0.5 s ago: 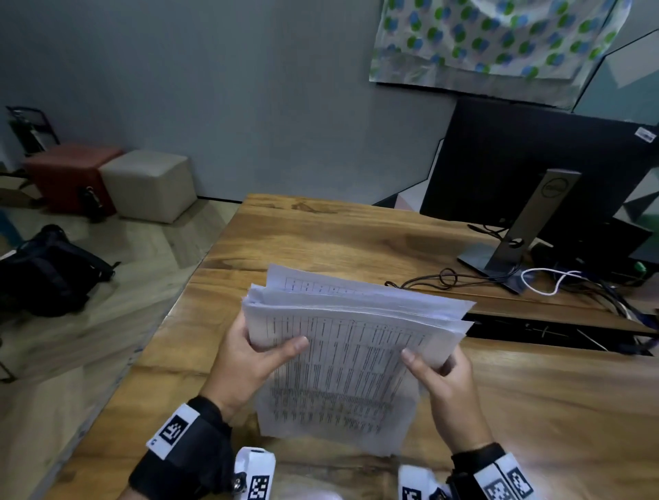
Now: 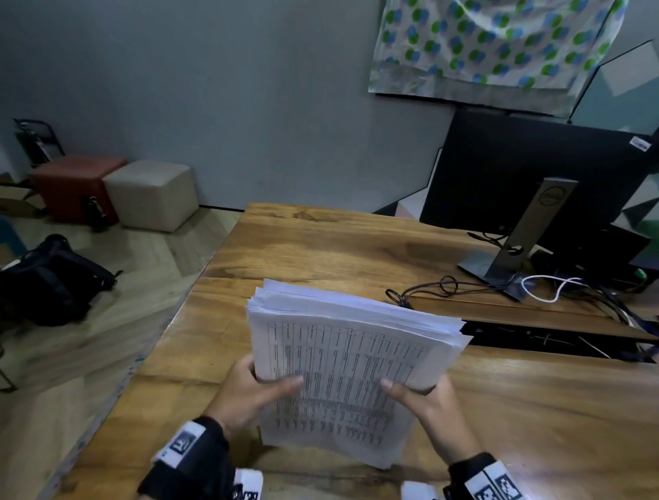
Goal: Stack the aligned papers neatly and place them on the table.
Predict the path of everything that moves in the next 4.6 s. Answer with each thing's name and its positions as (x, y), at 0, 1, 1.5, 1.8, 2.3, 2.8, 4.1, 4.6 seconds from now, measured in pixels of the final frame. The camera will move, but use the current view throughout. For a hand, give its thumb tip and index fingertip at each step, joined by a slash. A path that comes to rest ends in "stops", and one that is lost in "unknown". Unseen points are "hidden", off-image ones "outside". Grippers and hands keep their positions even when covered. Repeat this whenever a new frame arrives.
stack of printed white papers: (347, 373) (357, 320) (343, 366) (343, 366) (338, 372) (353, 301) (351, 356) (332, 382)
left hand: (308, 391)/(296, 356) (313, 306)/(297, 275) (284, 297)/(284, 310) (277, 293)/(280, 319) (300, 360)/(301, 329) (310, 322)/(311, 297) (321, 381)/(314, 357) (293, 409)/(290, 398)
right hand: (384, 389)/(387, 356) (406, 332)/(413, 301) (442, 308)/(403, 308) (434, 298)/(399, 324) (409, 353)/(389, 327) (393, 325)/(407, 311) (380, 392)/(385, 371) (372, 408)/(368, 411)

